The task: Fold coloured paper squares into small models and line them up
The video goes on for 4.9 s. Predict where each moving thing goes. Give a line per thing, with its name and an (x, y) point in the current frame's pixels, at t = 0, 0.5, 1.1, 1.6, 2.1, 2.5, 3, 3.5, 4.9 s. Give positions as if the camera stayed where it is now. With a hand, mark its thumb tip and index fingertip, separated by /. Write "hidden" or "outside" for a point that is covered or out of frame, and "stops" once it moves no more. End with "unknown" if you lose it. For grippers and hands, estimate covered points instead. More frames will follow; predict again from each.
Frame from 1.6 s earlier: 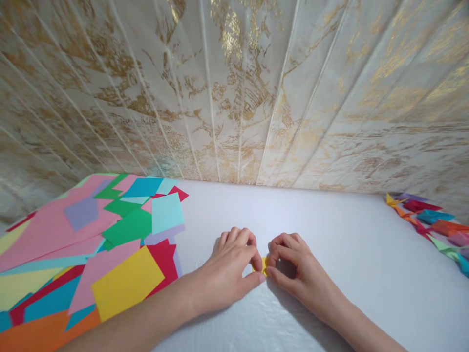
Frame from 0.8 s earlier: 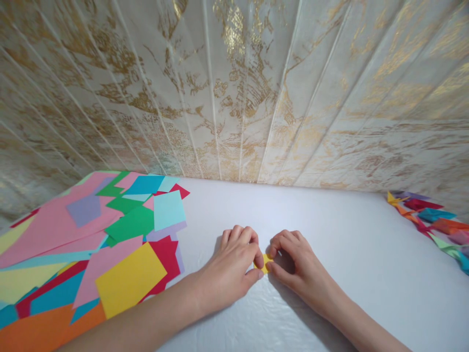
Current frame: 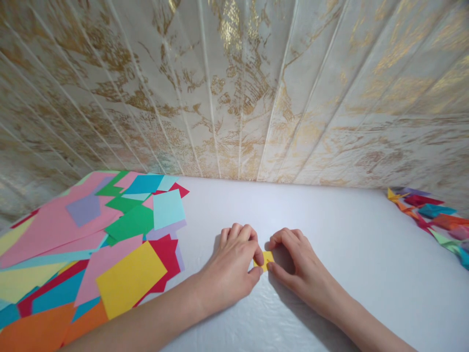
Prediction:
small folded yellow paper model: (266, 261) (262, 256) (256, 261) (255, 263) (255, 261) (256, 260) (256, 260) (256, 258) (255, 266)
left hand: (256, 266)/(261, 268) (263, 260)/(272, 255) (258, 265)/(262, 260) (252, 272)/(255, 266) (254, 259)/(250, 263) (253, 253)/(251, 258) (252, 253)/(251, 260) (250, 252)/(252, 257) (245, 255)/(256, 256)
right hand: (275, 262)/(271, 254) (287, 256)/(275, 262) (281, 274)/(260, 280) (279, 275)/(252, 272) (280, 277)/(256, 277) (277, 278)/(260, 280) (275, 280)/(260, 286) (273, 280)/(252, 275) (277, 279)/(263, 291)

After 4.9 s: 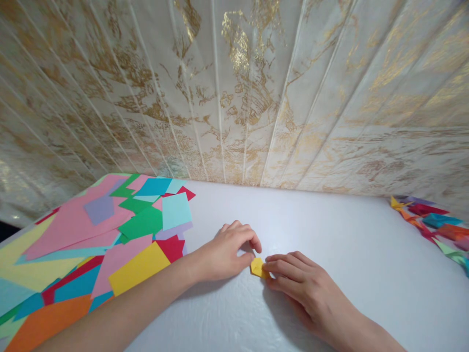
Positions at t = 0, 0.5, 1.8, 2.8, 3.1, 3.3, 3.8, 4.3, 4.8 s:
small folded yellow paper model: (258, 267) (259, 268) (260, 251) (258, 254) (255, 250) (255, 252) (256, 254) (255, 252) (261, 253)
left hand: (248, 257)/(259, 257) (246, 262)/(260, 265) (260, 240)/(256, 248) (261, 243)/(258, 247) (246, 242)/(251, 243) (248, 241)/(254, 247) (253, 244)/(260, 250) (253, 256)/(256, 252) (257, 249)/(257, 252)
right hand: (279, 279)/(265, 290) (288, 279)/(278, 296) (260, 245)/(263, 247) (263, 246)/(266, 258) (267, 244)/(266, 247) (266, 250)/(254, 245) (267, 252)/(262, 255) (267, 248)/(264, 258) (274, 248)/(263, 251)

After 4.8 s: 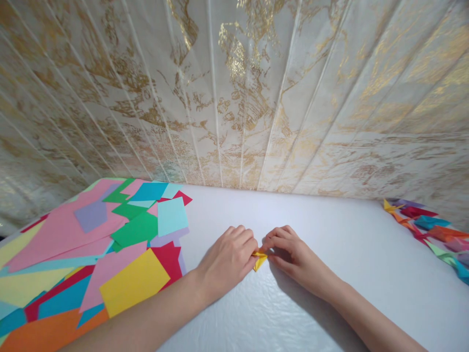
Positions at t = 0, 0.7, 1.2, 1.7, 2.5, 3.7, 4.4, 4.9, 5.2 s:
small folded yellow paper model: (259, 260) (259, 257) (261, 259) (258, 259) (259, 263) (262, 254) (265, 253) (264, 244) (266, 245)
left hand: (255, 255)/(255, 258) (257, 247)/(254, 251) (256, 250)/(256, 253) (255, 242)/(257, 254) (257, 250)/(260, 254) (266, 265)/(271, 255) (273, 246)/(275, 256) (264, 247)/(270, 250) (265, 246)/(276, 242)
right hand: (272, 254)/(261, 258) (263, 244)/(262, 256) (265, 247)/(261, 253) (259, 248)/(262, 252) (260, 255)/(263, 256) (265, 253)/(260, 254) (268, 246)/(260, 246) (268, 244)/(267, 248) (270, 242)/(268, 249)

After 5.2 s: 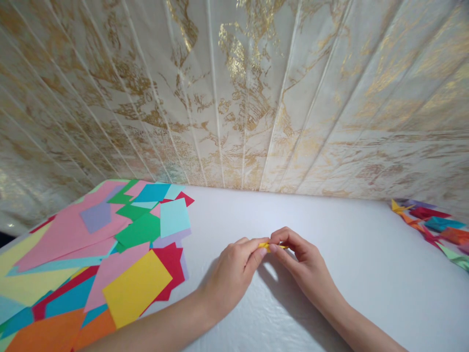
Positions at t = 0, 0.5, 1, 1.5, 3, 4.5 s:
small folded yellow paper model: (268, 246) (269, 251) (262, 250) (265, 252) (264, 253) (257, 261)
left hand: (267, 247)/(279, 243) (266, 245)/(262, 267) (268, 247)/(264, 261) (268, 250)/(274, 253) (245, 273)/(245, 261) (254, 278)/(257, 268)
right hand: (272, 244)/(271, 251) (272, 243)/(273, 251) (270, 240)/(272, 253) (272, 238)/(275, 251) (287, 236)/(271, 228) (266, 262)/(263, 269)

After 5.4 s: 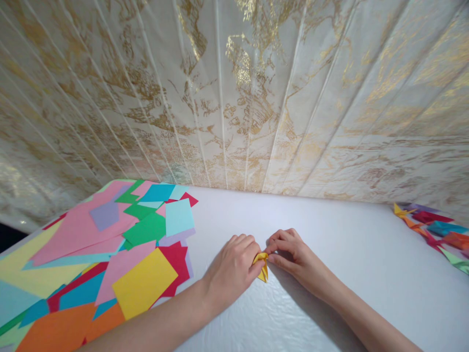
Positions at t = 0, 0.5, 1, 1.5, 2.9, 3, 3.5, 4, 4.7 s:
small folded yellow paper model: (261, 266) (260, 265) (261, 268) (262, 269) (272, 251) (272, 254) (266, 252) (269, 255) (268, 256)
left hand: (259, 259)/(258, 264) (255, 251)/(260, 260) (259, 255)/(259, 261) (261, 251)/(261, 263) (278, 260)/(281, 265) (275, 253)/(279, 265) (265, 251)/(264, 263) (273, 291)/(268, 258) (272, 294)/(269, 260)
right hand: (267, 255)/(264, 262) (265, 261)/(262, 256) (264, 264)/(264, 261) (266, 262)/(269, 264) (271, 250)/(262, 250) (270, 251)/(263, 245) (272, 240)/(273, 252) (274, 243)/(273, 247) (278, 241)/(267, 225)

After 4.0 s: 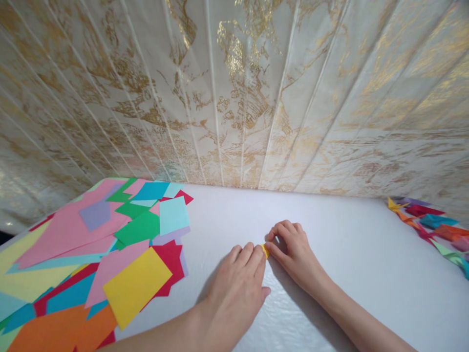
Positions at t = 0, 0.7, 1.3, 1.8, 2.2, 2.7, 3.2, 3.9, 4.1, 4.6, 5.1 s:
small folded yellow paper model: (265, 251) (264, 253) (253, 264) (253, 264) (253, 264) (258, 260) (262, 257) (263, 258) (261, 259) (269, 256) (263, 251)
left hand: (269, 287)/(264, 254) (268, 290)/(265, 257) (248, 203)/(248, 215) (197, 130)/(202, 137) (217, 270)/(220, 249) (256, 267)/(253, 261) (254, 257)/(253, 262) (256, 253)/(258, 259) (259, 256)/(255, 260) (255, 256)/(257, 262) (261, 257)/(259, 262)
right hand: (270, 240)/(269, 244) (274, 237)/(263, 221) (269, 245)/(262, 239) unknown

